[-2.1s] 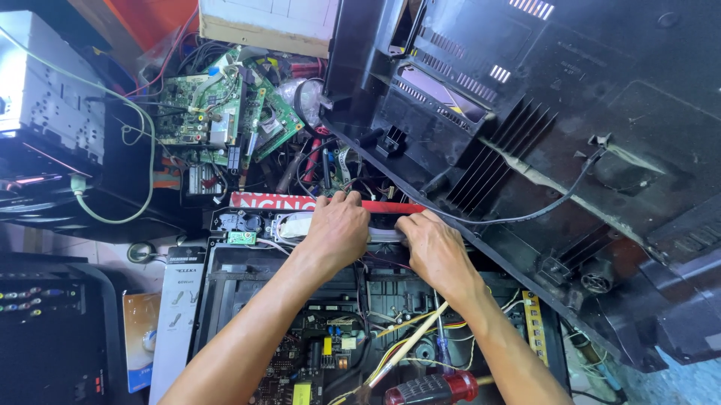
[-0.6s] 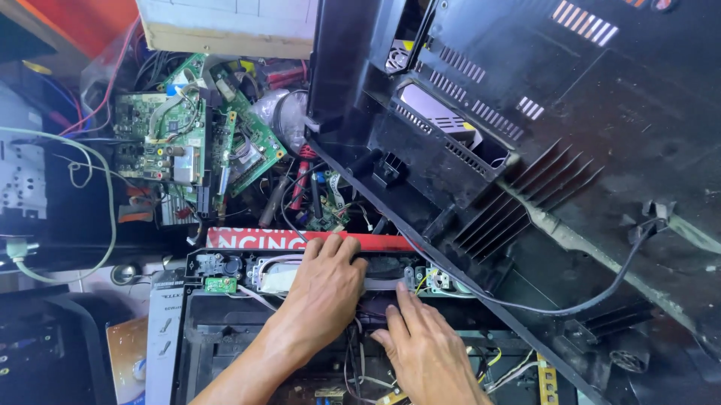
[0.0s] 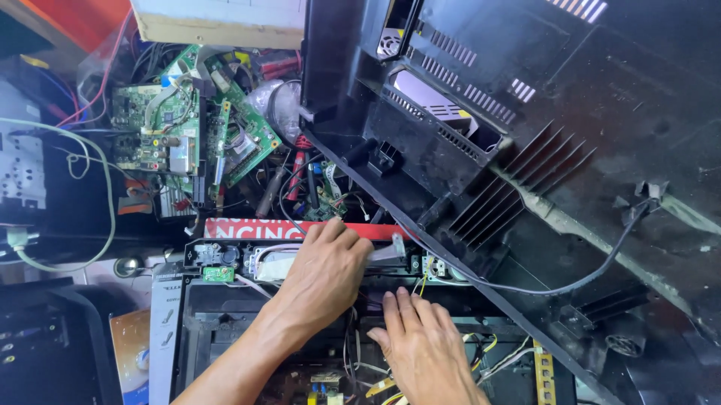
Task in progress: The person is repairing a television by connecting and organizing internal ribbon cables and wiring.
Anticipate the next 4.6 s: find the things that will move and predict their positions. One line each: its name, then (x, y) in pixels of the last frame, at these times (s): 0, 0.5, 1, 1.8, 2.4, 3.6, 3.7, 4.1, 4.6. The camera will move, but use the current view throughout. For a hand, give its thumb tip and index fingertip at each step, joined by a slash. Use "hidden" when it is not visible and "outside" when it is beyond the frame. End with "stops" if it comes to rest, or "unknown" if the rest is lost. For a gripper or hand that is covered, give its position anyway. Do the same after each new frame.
gray flat bracket strip: (377, 254) (382, 270) (377, 257) (391, 270) (376, 252) (390, 264) (390, 266) (387, 265) (381, 261)
left hand: (352, 261)/(356, 264) (359, 275)/(360, 280) (355, 261)/(361, 262) (373, 270)/(368, 277) (363, 255)/(364, 251) (377, 268)/(378, 254) (373, 271)/(375, 256) (363, 268)/(372, 257) (354, 273)/(367, 261)

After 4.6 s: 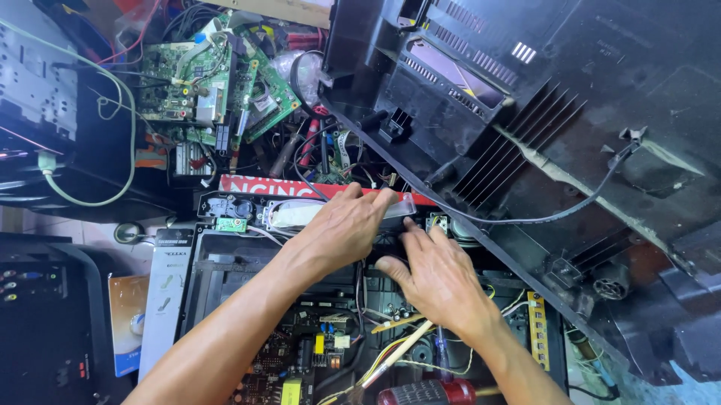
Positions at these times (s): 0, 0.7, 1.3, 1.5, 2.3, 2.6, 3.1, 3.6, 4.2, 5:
gray flat bracket strip: (392, 210) (394, 227) (396, 228) (396, 227) (398, 227) (397, 228) (394, 230) stops
left hand: (366, 220)/(378, 212) (371, 229)/(374, 228) (375, 229)/(384, 228) (375, 231)/(382, 229) (373, 231)/(381, 229) (370, 231)/(380, 228) (369, 235)/(380, 227) stops
right hand: (379, 260)/(403, 241) (411, 252)/(406, 205) (411, 253)/(410, 200) (410, 252)/(409, 201) (411, 251)/(409, 212) (410, 251)/(407, 214) (403, 247)/(398, 221) (401, 244)/(400, 225) (413, 240)/(405, 232) (412, 239)/(406, 231)

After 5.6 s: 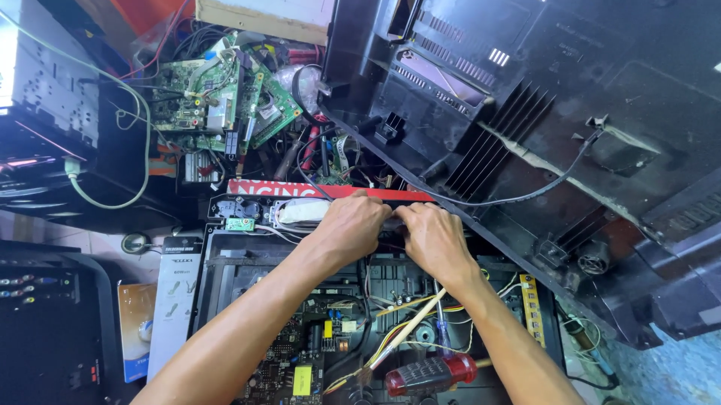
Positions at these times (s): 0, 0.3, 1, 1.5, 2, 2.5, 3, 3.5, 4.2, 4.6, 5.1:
left hand: (368, 228)/(377, 221) (365, 226)/(365, 215) (354, 225)/(360, 206) (354, 225)/(363, 213) (356, 234)/(363, 213) (356, 223)/(362, 216) (358, 225)/(362, 218) (358, 228)/(361, 217) (357, 221)/(368, 225) (359, 226)/(356, 233) (364, 224)/(361, 219)

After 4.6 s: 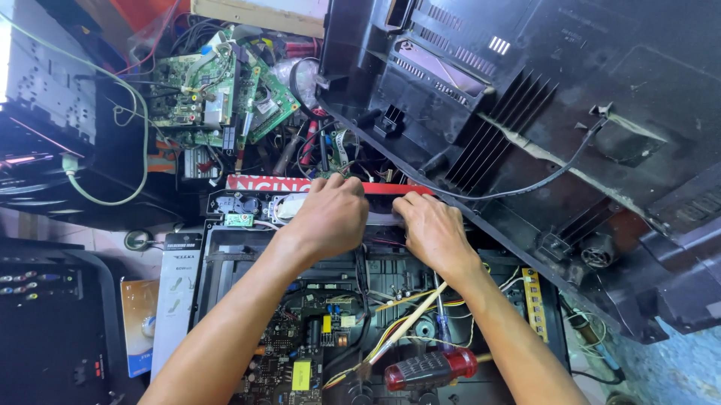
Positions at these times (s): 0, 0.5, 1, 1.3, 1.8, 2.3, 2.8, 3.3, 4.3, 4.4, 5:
left hand: (358, 220)/(356, 227) (363, 217)/(360, 213) (361, 218)/(359, 211) (361, 220)/(358, 210) (360, 214)/(359, 212) (371, 228)/(357, 233) (351, 219)/(353, 216) (353, 213)/(355, 209) (358, 210)/(358, 206) (358, 209)/(357, 209) (363, 206)/(357, 209)

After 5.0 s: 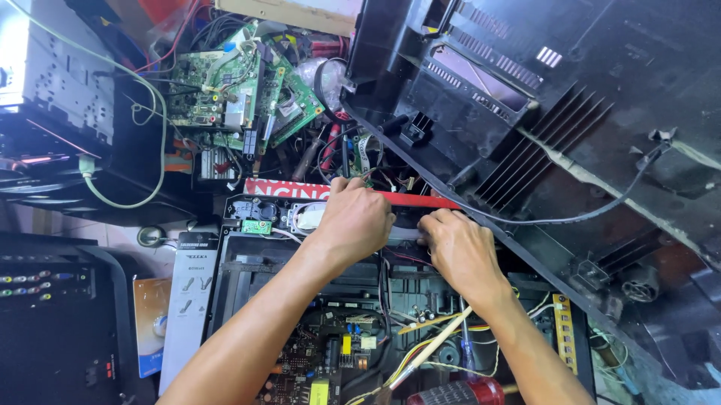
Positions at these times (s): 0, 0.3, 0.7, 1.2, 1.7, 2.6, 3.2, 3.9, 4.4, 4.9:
gray flat bracket strip: (402, 233) (405, 233) (406, 235) (405, 234) (404, 235) (405, 235) (406, 234) (417, 234) (418, 235) (411, 235)
left hand: (387, 219)/(379, 222) (387, 231)/(380, 222) (388, 240)/(380, 217) (389, 237)/(378, 221) (385, 232)/(376, 220) (384, 233)/(377, 222) (383, 226)/(381, 219) (398, 243)/(401, 231) (401, 238)/(401, 236) (396, 202)/(399, 202)
right hand: (431, 234)/(423, 234) (433, 234)/(420, 231) (435, 233)/(424, 230) (436, 237)/(424, 230) (437, 237)/(427, 232) (434, 237)/(426, 230) (429, 235)/(427, 238) (445, 238)/(433, 235) stops

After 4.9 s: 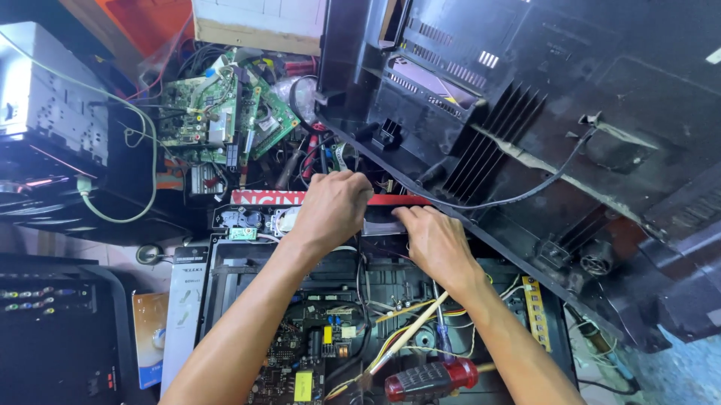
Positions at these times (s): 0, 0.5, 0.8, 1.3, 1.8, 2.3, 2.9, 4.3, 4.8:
left hand: (364, 196)/(367, 197) (363, 212)/(364, 216) (372, 220)/(367, 226) (357, 213)/(360, 215) (348, 195)/(356, 187) (349, 197)/(357, 190) (376, 221)/(365, 234) (373, 234)/(374, 232) (370, 228)/(370, 230)
right hand: (415, 227)/(400, 219) (410, 227)/(398, 220) (408, 231)/(398, 224) (430, 222)/(410, 217) (423, 227)/(404, 224) (397, 242)/(389, 237) (408, 243)/(392, 238) (413, 244)/(402, 242) (411, 243)/(402, 247)

